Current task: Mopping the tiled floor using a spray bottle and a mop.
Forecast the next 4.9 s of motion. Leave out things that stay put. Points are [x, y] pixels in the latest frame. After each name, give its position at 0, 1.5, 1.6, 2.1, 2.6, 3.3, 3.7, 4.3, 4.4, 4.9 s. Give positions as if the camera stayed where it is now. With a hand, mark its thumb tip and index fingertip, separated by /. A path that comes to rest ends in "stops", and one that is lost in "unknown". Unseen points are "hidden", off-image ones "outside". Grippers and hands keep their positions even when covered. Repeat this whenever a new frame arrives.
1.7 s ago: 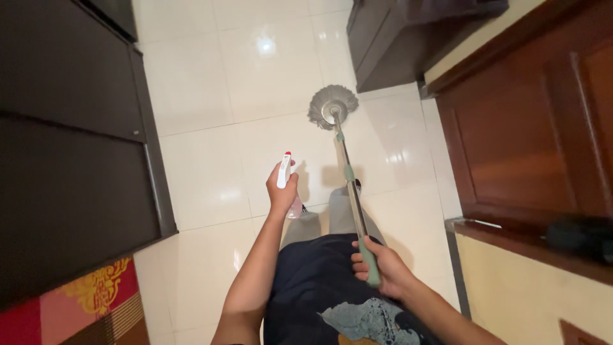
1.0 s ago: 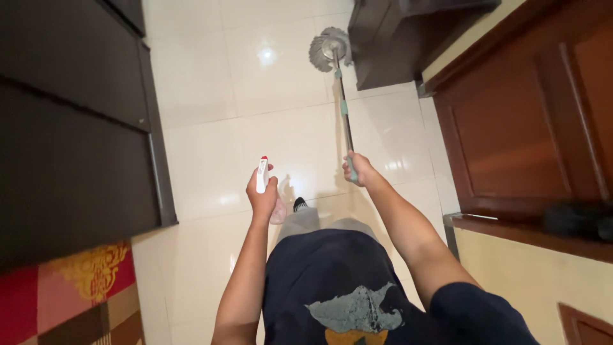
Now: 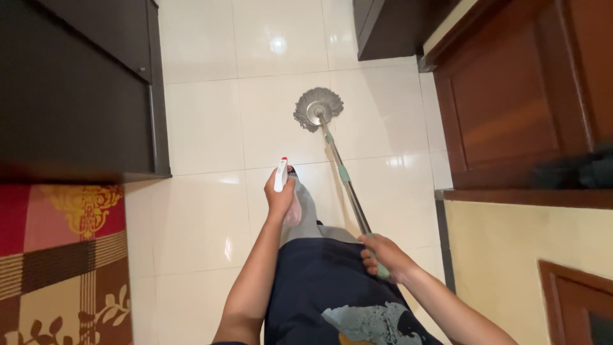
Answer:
gray spin mop with metal and green handle: [330, 142] [291, 125] [282, 106] [252, 57] [281, 107] [256, 47] [251, 44] [277, 103] [277, 99] [247, 63]
pink spray bottle with white trigger head: [286, 190] [272, 191] [265, 188] [227, 175] [233, 163] [238, 149] [236, 151] [242, 153] [244, 153] [226, 170]
left hand: [290, 179]/[290, 169] [276, 179]/[274, 167] [269, 176]/[265, 164] [230, 164]/[226, 152] [236, 153]/[232, 141] [239, 137]/[233, 125] [237, 139]/[231, 128] [243, 141]/[238, 130] [246, 142]/[240, 130] [227, 157]/[220, 146]
right hand: [362, 237]/[364, 240] [347, 217]/[347, 217] [332, 187]/[333, 189] [283, 130]/[285, 135] [344, 206]/[342, 204] [297, 126]/[300, 129] [290, 122]/[292, 125] [343, 191]/[348, 191] [340, 187]/[345, 187] [281, 117]/[283, 125]

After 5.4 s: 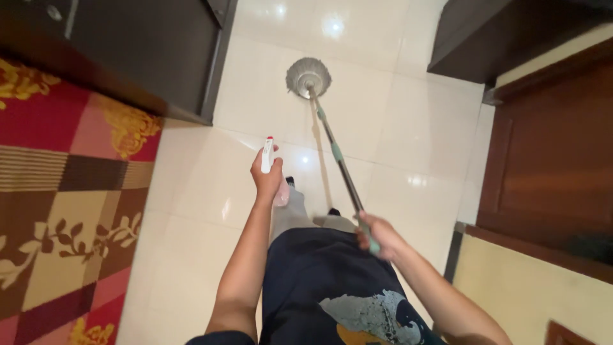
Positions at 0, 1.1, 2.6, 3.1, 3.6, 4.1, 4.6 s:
gray spin mop with metal and green handle: [322, 116] [316, 90] [292, 67] [294, 123] [292, 68] [284, 55] [315, 125]
pink spray bottle with white trigger head: [273, 172] [257, 201] [245, 170] [258, 155] [251, 162] [232, 161] [258, 151]
left hand: [278, 160]/[275, 147] [261, 188]/[257, 175] [249, 157]/[243, 144] [262, 142]/[259, 128] [255, 149]/[250, 136] [235, 147]/[228, 133] [263, 139]/[260, 126]
right hand: [362, 213]/[353, 218] [330, 172]/[331, 179] [300, 150]/[302, 156] [331, 225]/[338, 226] [319, 150]/[325, 158] [306, 143]/[310, 150] [376, 229]/[374, 232]

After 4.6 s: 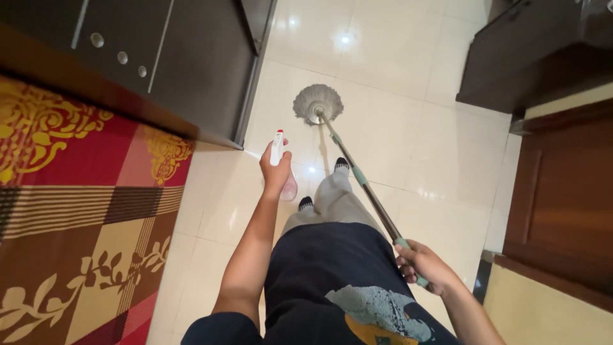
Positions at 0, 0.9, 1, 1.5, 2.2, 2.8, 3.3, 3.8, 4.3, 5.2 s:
gray spin mop with metal and green handle: [338, 141] [310, 63] [311, 68] [330, 136] [319, 81] [336, 134] [349, 173] [357, 97] [362, 99] [361, 87]
pink spray bottle with white trigger head: [282, 165] [272, 174] [274, 173] [291, 180] [283, 188] [291, 196] [305, 204] [293, 201] [298, 190] [318, 174]
left hand: [287, 153]/[285, 140] [275, 163]/[271, 151] [277, 162]/[273, 151] [295, 168]/[292, 156] [288, 176]/[284, 163] [298, 186]/[296, 173] [312, 194]/[312, 182] [299, 189]/[297, 178] [302, 178]/[299, 165] [324, 162]/[320, 150]
right hand: [397, 246]/[395, 248] [325, 136]/[327, 140] [327, 150]/[331, 153] [372, 227]/[372, 228] [333, 152]/[336, 158] [359, 222]/[356, 232] [369, 272]/[360, 275] [371, 160]/[368, 166] [379, 174]/[376, 182] [372, 174]/[372, 175]

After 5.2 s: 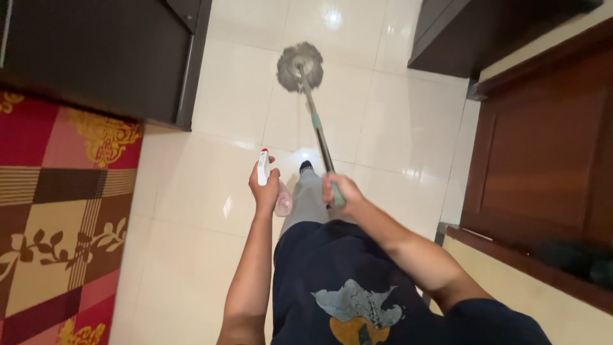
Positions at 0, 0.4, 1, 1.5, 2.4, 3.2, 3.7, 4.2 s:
gray spin mop with metal and green handle: [307, 91] [307, 60] [354, 136] [377, 68] [379, 89] [413, 19] outside [433, 45]
pink spray bottle with white trigger head: [271, 183] [263, 174] [297, 161] [302, 150] [317, 127] [340, 106] [340, 112] [345, 113]
left hand: [276, 171]/[272, 158] [268, 160]/[265, 146] [305, 151]/[305, 138] [311, 140]/[311, 128] [326, 117]/[328, 102] [348, 98]/[349, 83] [347, 103]/[346, 89] [353, 105]/[354, 91]
right hand: [327, 178]/[327, 179] [325, 112]/[330, 115] [365, 234]/[363, 236] [375, 154]/[374, 160] [357, 172]/[355, 177] [402, 89]/[403, 94] [409, 26]/[404, 32] [401, 138]/[399, 142]

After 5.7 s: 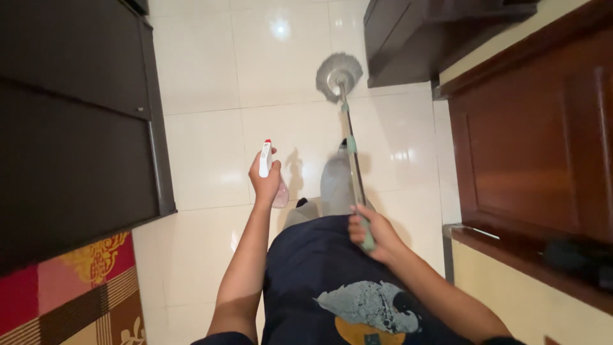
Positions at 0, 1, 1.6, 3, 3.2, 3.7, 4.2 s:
gray spin mop with metal and green handle: [345, 110] [334, 87] [330, 163] [276, 196] [259, 179] [199, 143] [241, 180]
pink spray bottle with white trigger head: [271, 174] [269, 201] [270, 226] [248, 242] [247, 246] [220, 267] [239, 257]
left hand: [276, 163]/[274, 151] [271, 190]/[265, 178] [270, 214]/[262, 203] [247, 231]/[240, 222] [246, 233]/[240, 224] [217, 255]/[210, 246] [236, 245]/[230, 238]
right hand: [359, 205]/[354, 210] [345, 164]/[345, 170] [357, 250]/[354, 252] [386, 277]/[379, 270] [356, 248]/[352, 246] [261, 179]/[264, 173] [330, 241]/[326, 227]

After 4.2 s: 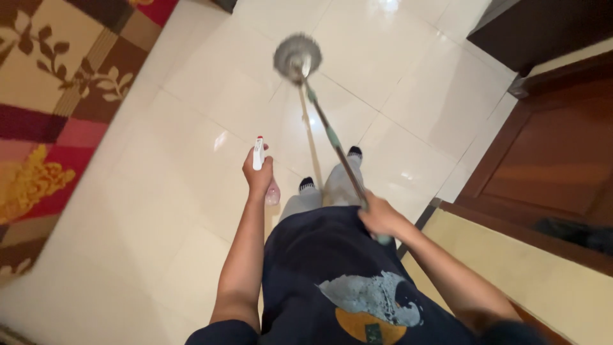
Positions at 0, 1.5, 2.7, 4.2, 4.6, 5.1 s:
gray spin mop with metal and green handle: [314, 101] [280, 70] [322, 81] [312, 64] [311, 45] [333, 151]
pink spray bottle with white trigger head: [264, 171] [252, 176] [261, 194] [260, 177] [247, 189] [274, 188]
left hand: [268, 158]/[265, 147] [256, 163]/[252, 151] [267, 183]/[266, 170] [266, 165]/[265, 151] [252, 178]/[251, 163] [283, 180]/[287, 166]
right hand: [362, 211]/[363, 196] [319, 167]/[322, 171] [334, 152]/[336, 158] [322, 116]/[325, 123] [325, 103]/[328, 110] [315, 253]/[314, 256]

